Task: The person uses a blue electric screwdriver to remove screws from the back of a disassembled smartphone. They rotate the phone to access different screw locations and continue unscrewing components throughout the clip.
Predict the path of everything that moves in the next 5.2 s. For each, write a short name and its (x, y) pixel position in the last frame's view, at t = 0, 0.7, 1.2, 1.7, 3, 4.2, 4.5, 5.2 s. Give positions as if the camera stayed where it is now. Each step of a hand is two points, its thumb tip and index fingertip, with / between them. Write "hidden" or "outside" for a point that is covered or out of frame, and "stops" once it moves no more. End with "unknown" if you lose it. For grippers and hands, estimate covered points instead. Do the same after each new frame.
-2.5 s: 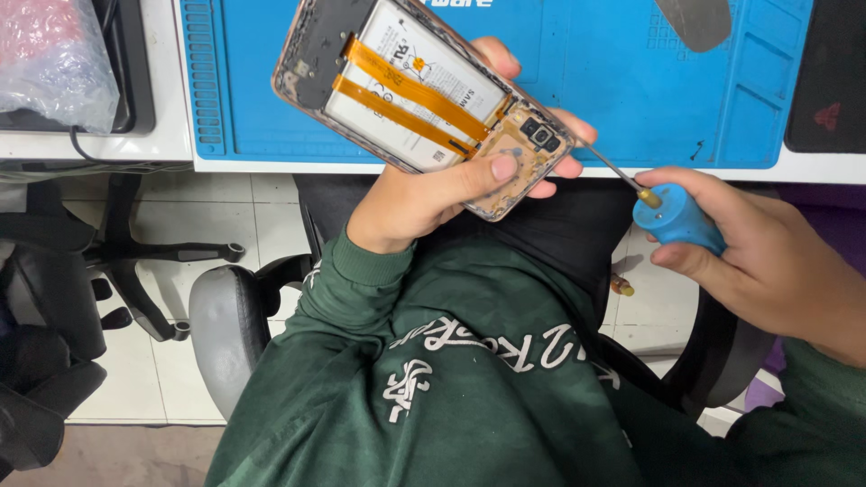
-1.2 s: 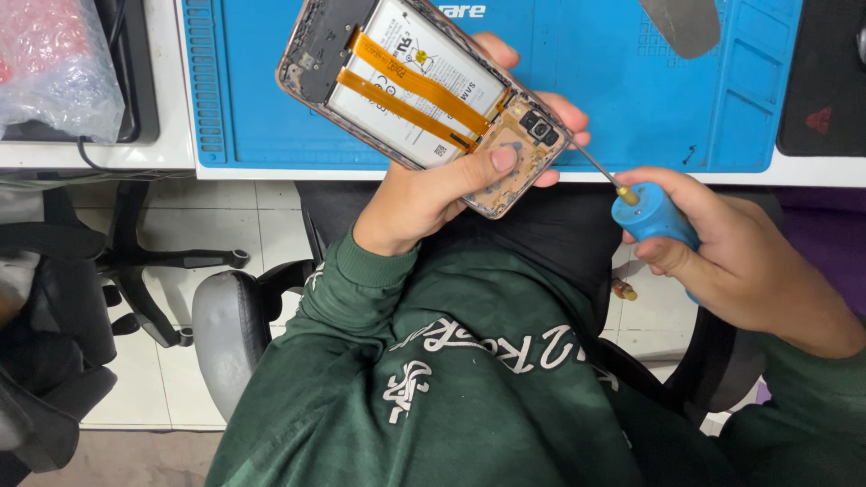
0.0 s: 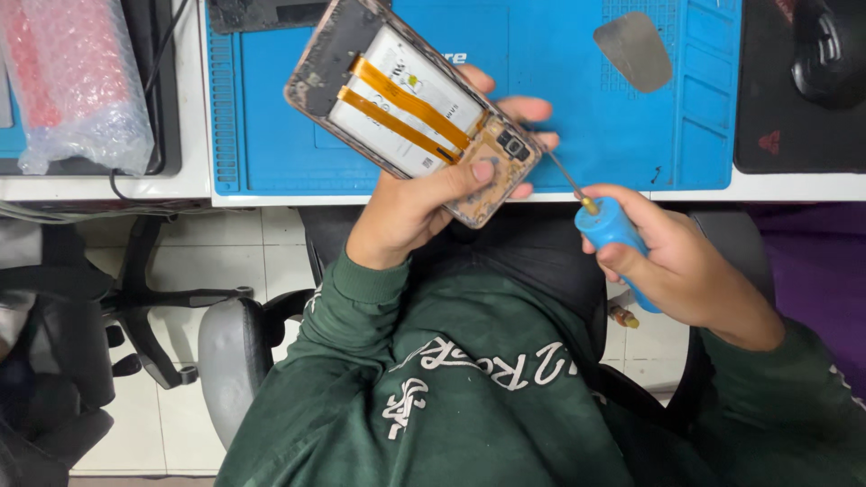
opened smartphone with exposed battery: (411, 107) (400, 107) (405, 110) (405, 108) (423, 117) (416, 113) (419, 114) (434, 118)
blue electric screwdriver: (609, 233) (621, 244) (622, 238) (623, 239) (616, 232) (628, 238) (625, 235) (619, 232)
left hand: (491, 162)/(488, 75) (479, 163)/(475, 80) (488, 165)/(482, 85) (487, 164)/(481, 82) (504, 175)/(503, 98) (498, 167)/(494, 91) (500, 170)/(496, 92) (512, 177)/(513, 100)
right hand: (598, 251)/(582, 199) (610, 264)/(594, 211) (610, 258)/(593, 205) (611, 261)/(594, 204) (607, 255)/(589, 197) (616, 261)/(600, 201) (612, 260)/(597, 201) (605, 253)/(594, 196)

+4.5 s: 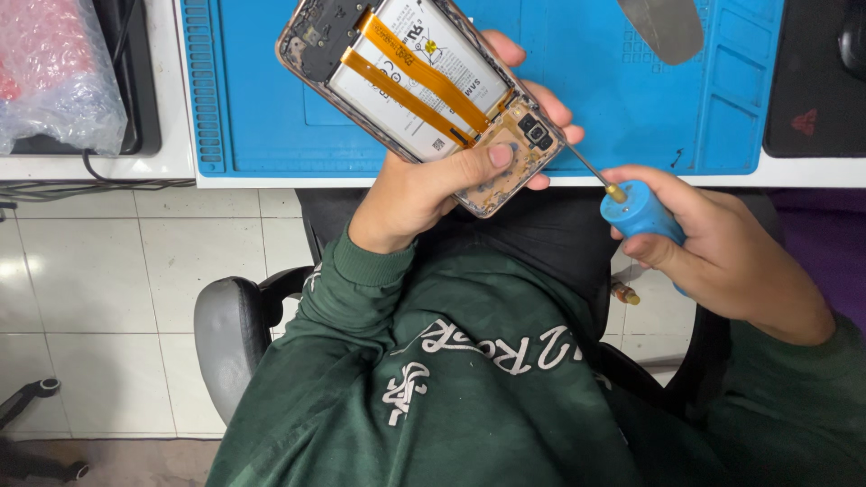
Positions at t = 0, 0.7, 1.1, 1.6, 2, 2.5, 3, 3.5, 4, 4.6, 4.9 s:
opened smartphone with exposed battery: (419, 84) (437, 89) (434, 71) (506, 72) (509, 84) (518, 72) stops
blue electric screwdriver: (637, 218) (632, 214) (643, 209) (652, 189) (647, 191) (639, 224) (608, 237) (599, 242) (600, 238) (584, 236) (588, 231)
left hand: (509, 147)/(506, 59) (522, 155)/(524, 69) (518, 126)/(516, 37) (517, 84)/(547, 90) (506, 141)/(520, 159) (536, 193)/(567, 125) (495, 200)/(515, 185) (479, 199)/(483, 186) (482, 202)/(498, 181) (458, 205)/(487, 186) (452, 212)/(491, 195)
right hand: (623, 244)/(608, 181) (616, 237)/(605, 176) (629, 233)/(617, 165) (638, 207)/(626, 145) (630, 213)/(621, 152) (615, 254)/(608, 185) (594, 270)/(573, 202) (581, 279)/(558, 204) (579, 272)/(559, 202) (571, 272)/(544, 201) (577, 271)/(542, 205)

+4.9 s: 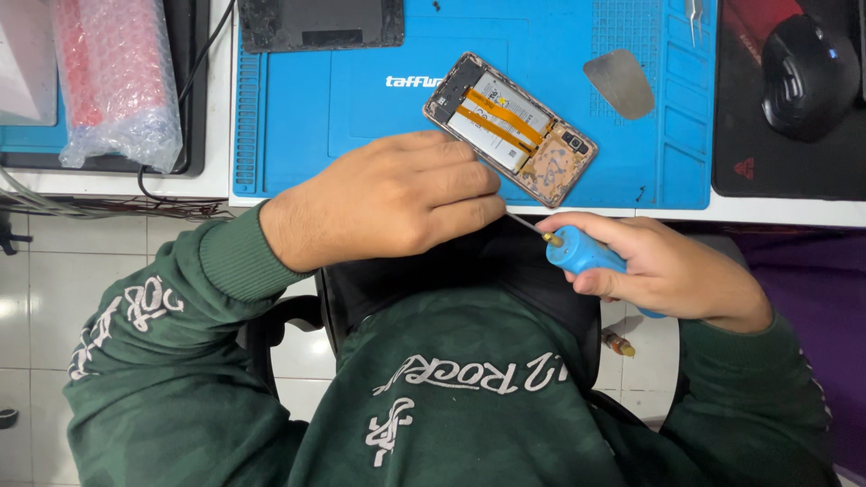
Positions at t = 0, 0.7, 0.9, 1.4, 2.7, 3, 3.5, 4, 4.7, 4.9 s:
blue electric screwdriver: (579, 253) (575, 245) (574, 239) (617, 213) (446, 256) (442, 259) (450, 260) (445, 264) (458, 266) (457, 267)
small wooden-handled brush: hidden hidden hidden hidden hidden (569, 145) (543, 170) (563, 137) (569, 180) (558, 161)
left hand: (461, 222)/(492, 206) (458, 203)/(468, 187) (459, 189)/(462, 170) (439, 138)/(441, 96) (464, 183)/(492, 210) (462, 180)/(489, 206) (468, 181)/(492, 208) (469, 186)/(496, 205) stops
right hand: (571, 286)/(539, 233) (574, 271)/(542, 231) (571, 262)/(541, 223) (609, 243)/(585, 188) (728, 138)/(729, 100) (571, 158)/(554, 139) (552, 190)/(536, 156) (568, 157)/(549, 126) (588, 162)/(588, 153) (568, 171)/(565, 145)

